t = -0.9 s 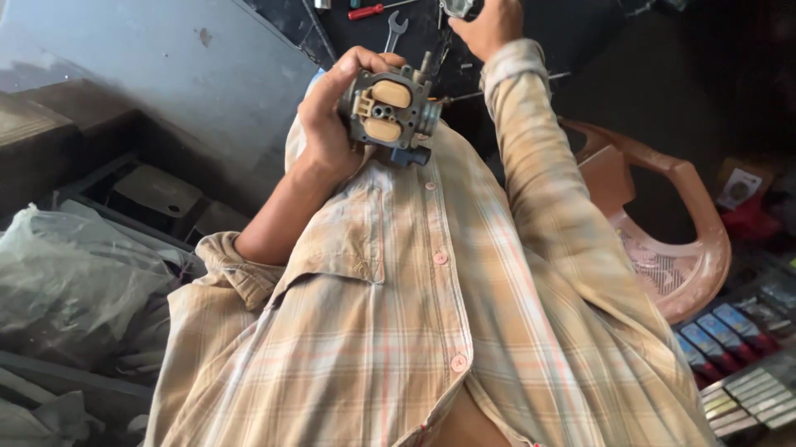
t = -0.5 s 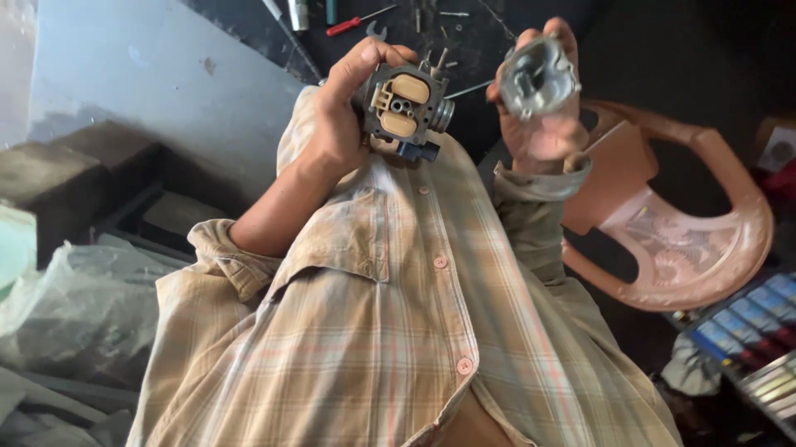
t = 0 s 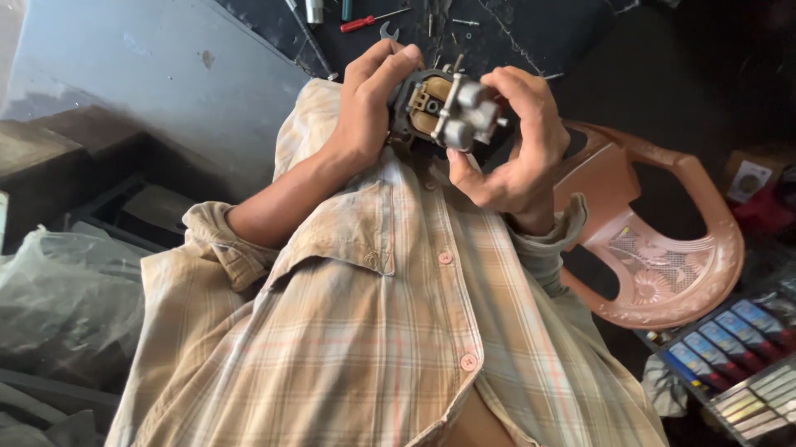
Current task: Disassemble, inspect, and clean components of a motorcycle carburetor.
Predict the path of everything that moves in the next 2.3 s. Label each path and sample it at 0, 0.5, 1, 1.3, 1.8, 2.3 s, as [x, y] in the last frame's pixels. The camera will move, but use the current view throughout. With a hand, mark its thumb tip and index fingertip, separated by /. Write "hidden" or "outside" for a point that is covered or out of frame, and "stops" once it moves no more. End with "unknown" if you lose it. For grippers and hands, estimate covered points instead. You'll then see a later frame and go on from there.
silver metal float bowl: [471, 114] [441, 115] [437, 115] [439, 112] [502, 123] [528, 117]
right hand: [455, 143]/[500, 72] [429, 143]/[482, 79] [424, 145]/[475, 80] [426, 144]/[478, 82] [487, 168]/[569, 81] [600, 121]/[555, 64]

